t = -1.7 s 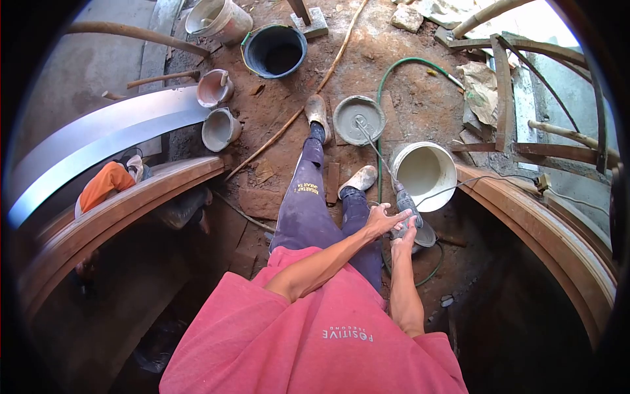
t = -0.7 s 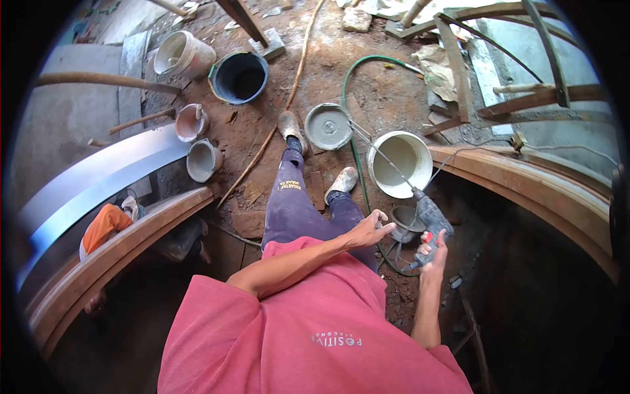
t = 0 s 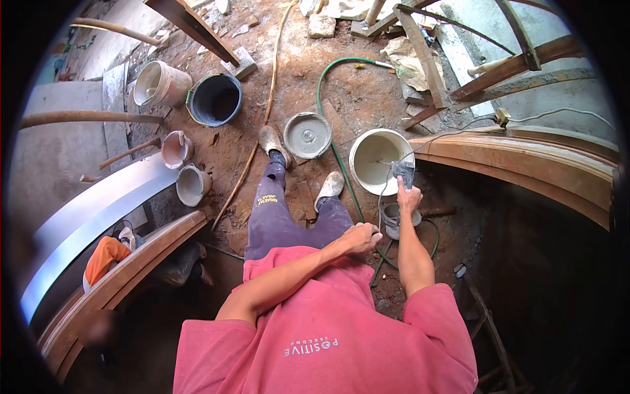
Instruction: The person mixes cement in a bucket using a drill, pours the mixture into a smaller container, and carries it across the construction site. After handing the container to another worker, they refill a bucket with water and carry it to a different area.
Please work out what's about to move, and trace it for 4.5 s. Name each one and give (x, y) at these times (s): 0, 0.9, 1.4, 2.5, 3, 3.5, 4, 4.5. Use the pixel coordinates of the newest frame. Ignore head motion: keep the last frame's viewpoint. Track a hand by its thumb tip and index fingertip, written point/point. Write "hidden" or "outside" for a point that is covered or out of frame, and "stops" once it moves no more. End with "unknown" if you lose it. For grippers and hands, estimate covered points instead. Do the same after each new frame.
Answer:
electric drill with mixing paddle: (404, 174) (396, 177) (406, 182) (416, 189) stops
small bucket of cement mix: (307, 135) (307, 135) (307, 135) (309, 134) (309, 140) (313, 181) (383, 292) (450, 352)
left hand: (380, 232)/(374, 234) (373, 230)/(371, 230) (363, 227)/(359, 227) (285, 197)/(270, 169) (272, 171)/(259, 152) (247, 137)/(244, 136) (389, 248)/(378, 252) (456, 331)/(446, 339)
right hand: (399, 175)/(403, 186) (392, 181)/(401, 188) (404, 181)/(400, 193) (330, 132)/(336, 129) (302, 133)/(308, 133) (311, 177)/(316, 187) (409, 323)/(405, 324) (476, 378)/(473, 376)

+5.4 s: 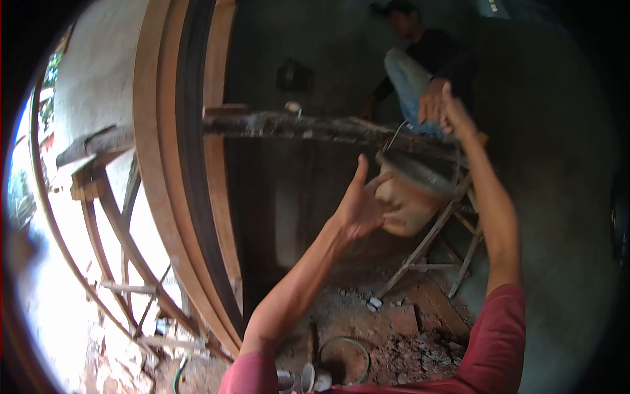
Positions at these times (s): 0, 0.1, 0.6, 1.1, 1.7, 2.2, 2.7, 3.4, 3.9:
small bucket of cement mix: (413, 192) (414, 172) hidden hidden hidden hidden hidden hidden hidden
small grey cement-stained bucket: (314, 378) (314, 378) (314, 378) (314, 378) (310, 374) (332, 380) outside outside hidden
left hand: (359, 158)/(391, 182) (356, 167)/(383, 184) outside outside outside outside outside outside unknown
right hand: (446, 81)/(442, 110) (442, 70)/(439, 91) (459, 237)/(451, 233) (367, 391)/(370, 392) (311, 374)/(316, 376) (351, 377)/(352, 374) (324, 383)/(327, 386) outside outside

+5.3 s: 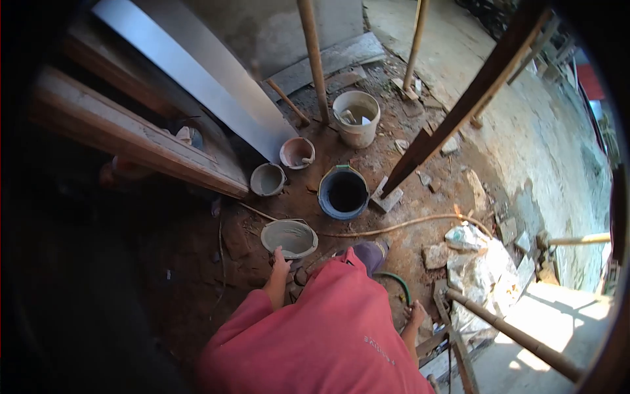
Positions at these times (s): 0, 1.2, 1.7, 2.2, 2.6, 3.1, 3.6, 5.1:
small grey cement-stained bucket: (288, 239) (356, 256) (397, 242) (417, 220) (427, 216) (436, 186) (446, 141) (418, 145)
wooden plastering float: (348, 117) (348, 117) (348, 117) (348, 117) (348, 117) (348, 117) (348, 117) (307, 102)
left hand: (290, 249)/(280, 241) (355, 265)/(355, 275) (392, 250)/(390, 257) (427, 231)/(422, 244) (434, 221)/(434, 236) (446, 185)/(448, 200) (459, 139)/(456, 145) (431, 136)/(437, 137)
right hand: (418, 298)/(413, 300) (459, 96)/(466, 79) (470, 113)/(473, 74) (450, 111)/(434, 87) (442, 106)/(444, 104) (384, 82)/(383, 83) (356, 81)/(358, 82) (309, 94)/(305, 91)

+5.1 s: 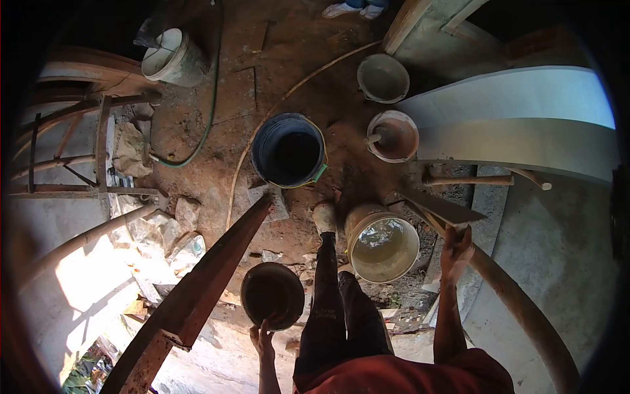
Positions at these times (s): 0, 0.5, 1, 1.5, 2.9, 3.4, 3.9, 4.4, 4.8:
small grey cement-stained bucket: (272, 295) (285, 283) (307, 255) (349, 272) (386, 245) (384, 246) (382, 245) (390, 253) (387, 253)
wooden plastering float: (443, 210) (403, 129) (389, 114) stops
left hand: (264, 320)/(261, 324) (279, 311)/(270, 311) (292, 282)/(282, 276) (328, 295)/(322, 289) (393, 254)/(386, 245) (377, 242)/(369, 244) (376, 238)/(368, 243) (335, 253)/(337, 251) (370, 252)/(353, 240)
right hand: (452, 226)/(461, 224) (404, 127)/(415, 124) (395, 157)/(400, 152) (399, 272)/(398, 268) (406, 254)/(404, 253) (405, 254)/(401, 251) (405, 252)/(403, 249) (403, 257)/(400, 261) (403, 262)/(399, 264)

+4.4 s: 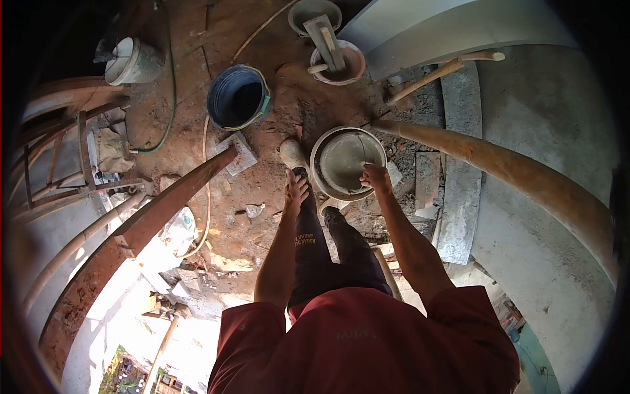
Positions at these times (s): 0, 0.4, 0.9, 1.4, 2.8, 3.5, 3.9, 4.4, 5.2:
small grey cement-stained bucket: (350, 162) (347, 162) (349, 161) (351, 160) (350, 189) (297, 271) (216, 302) (187, 334) (221, 365)
left hand: (288, 168)/(298, 173) (330, 166)/(314, 161) (313, 156)/(311, 166) (322, 154)/(321, 159) (240, 268)/(252, 255) (321, 312)/(329, 306) (296, 325)/(305, 318) (264, 360)/(269, 351) (281, 364)/(282, 355)
right hand: (365, 162)/(363, 168) (362, 164)/(359, 168) (358, 160)/(355, 163) (362, 162)/(357, 164) (370, 177)/(377, 190) (281, 258)/(290, 260) (202, 297)/(205, 298) (173, 334)/(173, 333) (212, 368)/(212, 367)

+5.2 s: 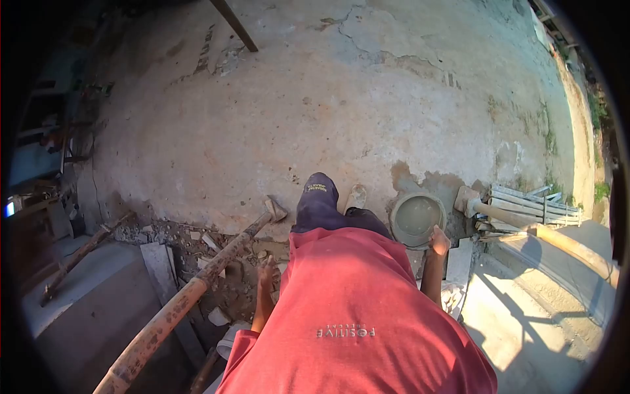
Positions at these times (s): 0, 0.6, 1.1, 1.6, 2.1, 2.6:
small grey cement-stained bucket: (417, 220) (410, 74) outside outside outside outside
left hand: (272, 256)/(273, 256) (237, 78)/(239, 87) (246, 21)/(245, 26) (262, 11)/(265, 18) outside outside
right hand: (437, 224)/(434, 230) (440, 73)/(440, 75) outside outside outside outside

